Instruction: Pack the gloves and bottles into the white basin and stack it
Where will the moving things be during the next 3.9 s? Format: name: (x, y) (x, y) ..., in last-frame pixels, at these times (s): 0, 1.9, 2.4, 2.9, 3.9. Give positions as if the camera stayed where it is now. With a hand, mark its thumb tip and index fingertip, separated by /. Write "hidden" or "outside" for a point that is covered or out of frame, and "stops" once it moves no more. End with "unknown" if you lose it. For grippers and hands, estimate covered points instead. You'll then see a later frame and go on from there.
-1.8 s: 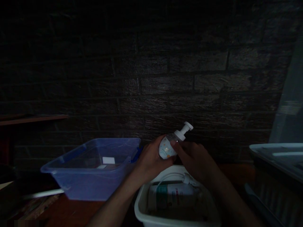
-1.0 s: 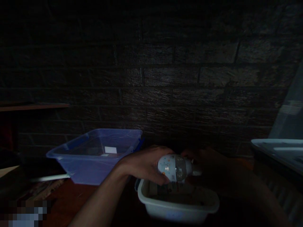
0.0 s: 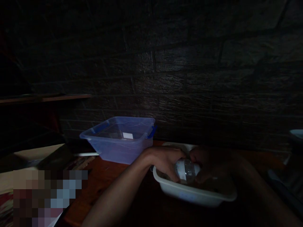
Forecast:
small clear pump bottle: (187, 170) (191, 176) stops
right hand: (201, 184)/(195, 171) (211, 186)/(206, 184) (199, 168)/(198, 162) (217, 149)/(216, 141) (224, 162)/(214, 157)

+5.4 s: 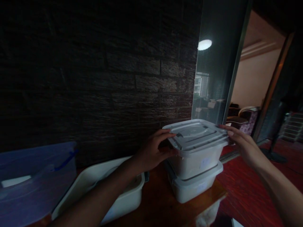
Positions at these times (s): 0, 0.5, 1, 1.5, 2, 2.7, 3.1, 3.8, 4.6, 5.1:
white lid with grey handle: (195, 132) (185, 109) (120, 110) (113, 135) (115, 168) (118, 179) stops
white plastic basin: (104, 195) (104, 195) (104, 195) (104, 195) (104, 195) (104, 195) (104, 195) (104, 213) stops
left hand: (179, 153)/(178, 136) (125, 117)/(134, 103) (17, 115)/(21, 139) (43, 145)/(56, 132) (73, 178)/(73, 186) (77, 189)/(77, 193) (75, 190)/(81, 187) (76, 195)/(84, 182) unknown

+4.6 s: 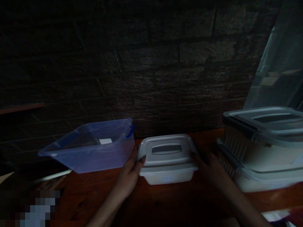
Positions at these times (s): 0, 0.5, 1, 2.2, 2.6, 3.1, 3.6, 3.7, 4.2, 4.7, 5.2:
white lid with grey handle: (167, 151) (166, 151) (166, 151) (167, 150) (166, 151) (160, 148) (175, 59) (216, 4) outside outside outside
white plastic basin: (168, 173) (168, 174) (169, 173) (172, 178) (170, 175) (166, 183) hidden hidden outside outside outside
right hand: (193, 153)/(191, 142) (194, 153)/(187, 144) (194, 154)/(188, 146) (195, 157)/(191, 144) (191, 165)/(185, 154) (193, 164)/(183, 152) unknown

